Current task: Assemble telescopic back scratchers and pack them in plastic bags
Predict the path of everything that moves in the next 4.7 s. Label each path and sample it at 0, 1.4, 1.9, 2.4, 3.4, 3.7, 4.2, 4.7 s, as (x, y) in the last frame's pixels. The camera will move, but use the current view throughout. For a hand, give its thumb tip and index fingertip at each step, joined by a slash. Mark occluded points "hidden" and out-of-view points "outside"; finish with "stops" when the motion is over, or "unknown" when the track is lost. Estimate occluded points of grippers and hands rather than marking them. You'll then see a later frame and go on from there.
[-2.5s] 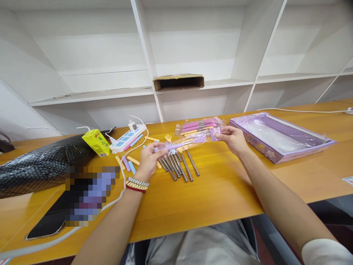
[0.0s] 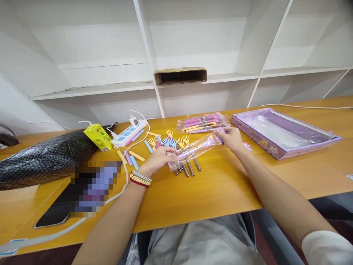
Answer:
purple back scratcher in clear plastic bag: (196, 148) (194, 138) (197, 135) (201, 113) (202, 115) (200, 117) stops
telescopic back scratcher with yellow claw: (194, 157) (194, 157) (194, 157) (194, 157) (194, 157) (194, 157) (192, 153) (179, 149)
left hand: (180, 160)/(181, 154) (185, 156)/(183, 153) (180, 138)/(172, 136) (186, 113)/(183, 114) (188, 118)/(190, 117) (185, 119)/(187, 117) (173, 146)/(175, 146) (174, 141)/(178, 146)
right hand: (214, 131)/(218, 136) (242, 114)/(228, 117) (220, 124)/(220, 128) (217, 109)/(218, 106) (216, 109)/(218, 113) (207, 123)/(207, 123) (192, 154)/(197, 156) (187, 157)/(190, 157)

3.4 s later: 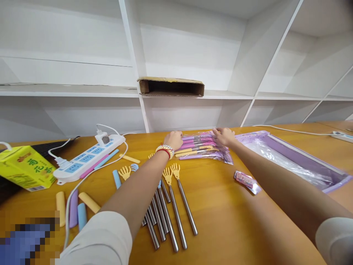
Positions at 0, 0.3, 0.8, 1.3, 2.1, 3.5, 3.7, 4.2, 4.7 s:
purple back scratcher in clear plastic bag: (197, 136) (198, 143) stops
telescopic back scratcher with yellow claw: (184, 199) (184, 199) (184, 194) (166, 199) (177, 210) (186, 194) (188, 190) (207, 182) (211, 179)
yellow handle sleeve: hidden hidden hidden (113, 224) (113, 224) (130, 210) (125, 216) (169, 224) (167, 223)
left hand: (180, 139)/(183, 137) (176, 142)/(179, 138) (157, 187)/(160, 185) (159, 186)/(165, 190) (175, 207)/(177, 206) (136, 191)/(124, 195) (137, 191)/(127, 197) (171, 212)/(175, 206) (171, 212)/(175, 204)
right hand: (213, 129)/(214, 134) (206, 150)/(205, 149) (184, 196)/(191, 198) (179, 213)/(183, 209) (177, 224)/(181, 219) (184, 201)/(195, 205) (187, 195)/(199, 203) (204, 175)/(206, 180) (208, 173)/(209, 177)

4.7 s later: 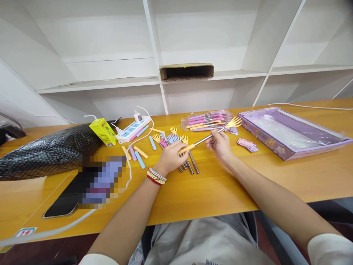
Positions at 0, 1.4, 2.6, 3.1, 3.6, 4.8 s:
telescopic back scratcher with yellow claw: (213, 135) (200, 141) (201, 146) (199, 148) (199, 151) (193, 149)
yellow handle sleeve: (186, 149) (172, 147) (180, 151) (179, 152) (184, 153) (182, 150)
left hand: (187, 151)/(190, 149) (172, 149)/(172, 150) (183, 152)/(181, 154) (179, 153)/(178, 158) (187, 155)/(185, 158) (190, 152)/(190, 145)
right hand: (212, 130)/(213, 136) (212, 140)/(212, 140) (205, 146)/(206, 145) (209, 148)/(208, 149) (203, 150)/(203, 150) (201, 151)/(199, 148)

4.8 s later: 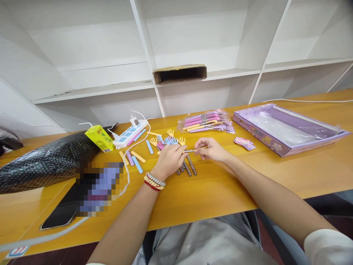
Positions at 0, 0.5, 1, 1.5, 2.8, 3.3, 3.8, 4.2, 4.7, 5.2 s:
telescopic back scratcher with yellow claw: (190, 151) (193, 150) (193, 152) (193, 148) (195, 131) (216, 127) (210, 128) (209, 130) (208, 131) (212, 133)
yellow handle sleeve: (178, 152) (179, 153) (179, 155) (174, 151) (152, 141) (149, 141) (145, 142) (146, 144) (148, 145) (151, 146)
left hand: (186, 154)/(186, 147) (176, 152)/(177, 157) (176, 155)/(178, 161) (153, 143)/(168, 147) (157, 142)/(160, 140) (150, 144)/(155, 140) (149, 142)/(151, 144) (151, 140)/(150, 147) (146, 139)/(146, 148) (158, 145)/(158, 145)
right hand: (197, 153)/(196, 149) (204, 151)/(205, 150) (204, 153)/(205, 154) (205, 148)/(207, 149) (232, 118)/(237, 117) (289, 103)/(296, 117) (287, 102)/(274, 110) (280, 112)/(265, 112) (279, 112)/(266, 113) (281, 115)/(272, 115)

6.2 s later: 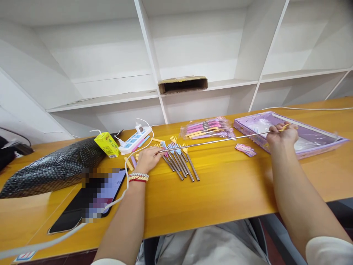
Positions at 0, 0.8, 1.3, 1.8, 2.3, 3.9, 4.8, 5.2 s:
telescopic back scratcher with yellow claw: (217, 141) (218, 143) (205, 141) (194, 148) (188, 150) (210, 135) (209, 140) (197, 144)
yellow handle sleeve: (156, 153) (156, 152) hidden hidden hidden (146, 148) (158, 150) hidden
left hand: (164, 152)/(165, 152) (166, 153)/(161, 152) (176, 153)/(170, 159) (186, 154)/(179, 158) (188, 153)/(186, 152) (154, 148)/(155, 146) (163, 150)/(162, 148) (173, 154)/(170, 155)
right hand: (294, 124)/(288, 123) (302, 131)/(294, 127) (253, 124)/(246, 123) (219, 136)/(208, 138) (208, 139)/(197, 144) unknown

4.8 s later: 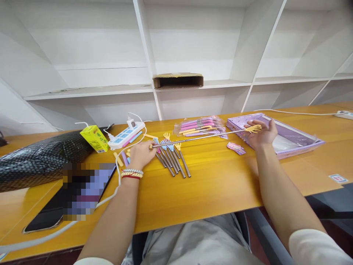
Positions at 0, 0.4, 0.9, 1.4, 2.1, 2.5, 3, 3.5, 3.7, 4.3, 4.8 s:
telescopic back scratcher with yellow claw: (201, 138) (190, 142) (179, 154) (185, 150) (188, 134) (200, 131) (203, 137) (197, 139) (190, 142) (179, 156) (183, 147)
yellow handle sleeve: (149, 146) hidden hidden hidden hidden (144, 138) (139, 145) hidden hidden hidden (176, 149)
left hand: (155, 147)/(154, 145) (166, 150)/(162, 152) (176, 154)/(172, 155) (182, 153)/(183, 149) (155, 142)/(159, 139) (142, 142)/(146, 138) (145, 143)/(146, 142) (163, 149)/(161, 149) (168, 150)/(165, 149) (182, 156)/(179, 156) (179, 151)/(176, 150)
right hand: (272, 120)/(256, 122) (219, 130)/(219, 127) (188, 156)/(188, 151) (197, 149)/(197, 147) (227, 126)/(227, 124) (266, 120)/(263, 119) (270, 123)/(269, 124) (249, 119)/(239, 124) (218, 130)/(219, 130) (186, 156)/(186, 154) (195, 146)/(196, 144)

